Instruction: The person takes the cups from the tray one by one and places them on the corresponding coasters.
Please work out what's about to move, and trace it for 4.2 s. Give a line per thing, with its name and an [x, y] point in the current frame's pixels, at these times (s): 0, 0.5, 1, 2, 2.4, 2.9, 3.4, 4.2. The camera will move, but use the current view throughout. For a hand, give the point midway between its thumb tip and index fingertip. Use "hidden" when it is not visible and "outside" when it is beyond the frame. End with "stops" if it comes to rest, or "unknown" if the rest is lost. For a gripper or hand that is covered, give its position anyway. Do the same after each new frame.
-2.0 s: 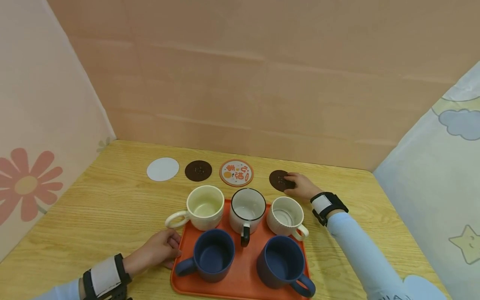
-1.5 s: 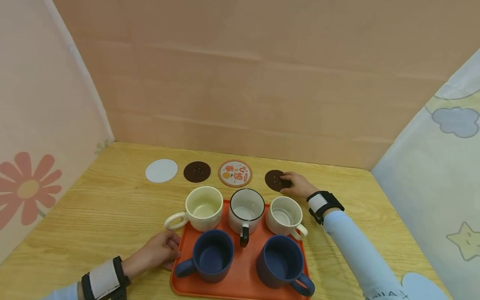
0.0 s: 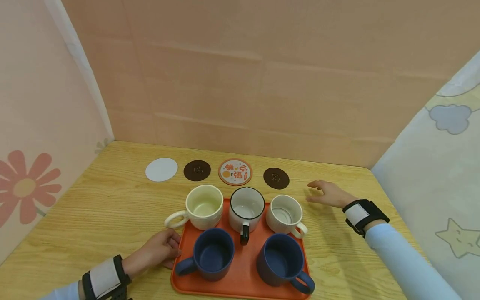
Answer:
right hand: [313, 193] [323, 193] [334, 199] [355, 215] [364, 222] [375, 230] [382, 243] [401, 261]

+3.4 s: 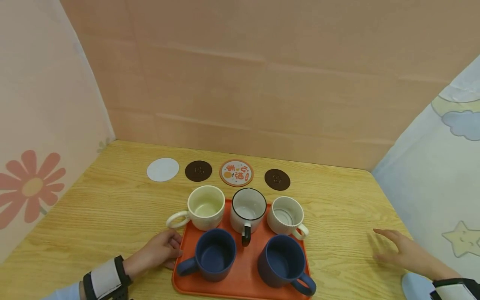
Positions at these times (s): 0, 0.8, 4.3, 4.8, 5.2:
light blue round coaster: [418, 287] [418, 287] hidden hidden [384, 261]
right hand: [382, 245] [401, 263] unknown

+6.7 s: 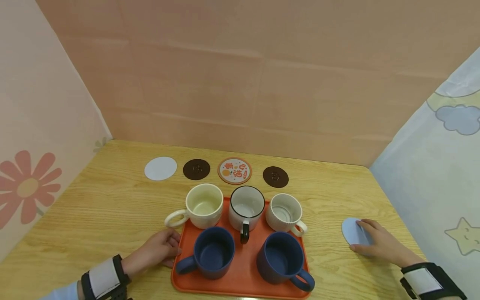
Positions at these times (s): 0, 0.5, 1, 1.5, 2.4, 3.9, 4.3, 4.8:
light blue round coaster: [356, 233] [349, 226] [345, 221] [338, 216] [329, 205] [318, 193] [316, 189] [313, 185]
right hand: [362, 237] [355, 231] [350, 226] [344, 221] [333, 209] [322, 192] [321, 189] [317, 185]

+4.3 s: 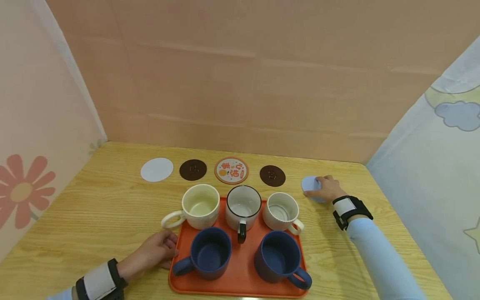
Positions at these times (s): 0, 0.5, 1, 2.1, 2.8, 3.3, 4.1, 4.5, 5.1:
light blue round coaster: [313, 187] [309, 183] [308, 178] [311, 179] stops
right hand: [317, 187] [314, 183] [313, 180] [311, 186] [314, 200] [312, 210] [309, 222] [305, 224] [300, 226]

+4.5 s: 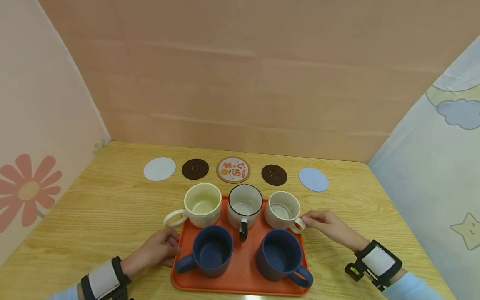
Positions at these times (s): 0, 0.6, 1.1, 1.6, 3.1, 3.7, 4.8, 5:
small white cup: [282, 210] [283, 210] [282, 210] [282, 210] [302, 190] [317, 183] [321, 171] [320, 171]
right hand: [306, 223] [301, 225] [301, 227] [301, 228] [315, 207] [327, 199] [330, 182] [331, 181]

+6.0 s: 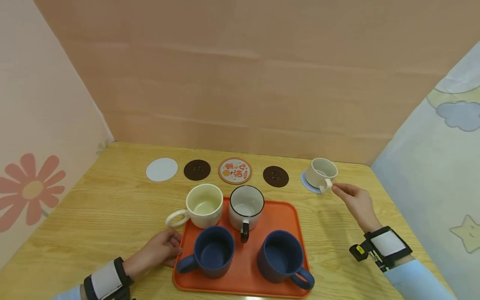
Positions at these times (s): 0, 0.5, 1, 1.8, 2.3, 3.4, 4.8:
dark blue mug: [281, 256] [281, 256] [281, 256] [281, 256] [281, 256] [281, 255] [282, 245]
right hand: [339, 187] [326, 206] [321, 220] [315, 248] [311, 260] [303, 281] [315, 268]

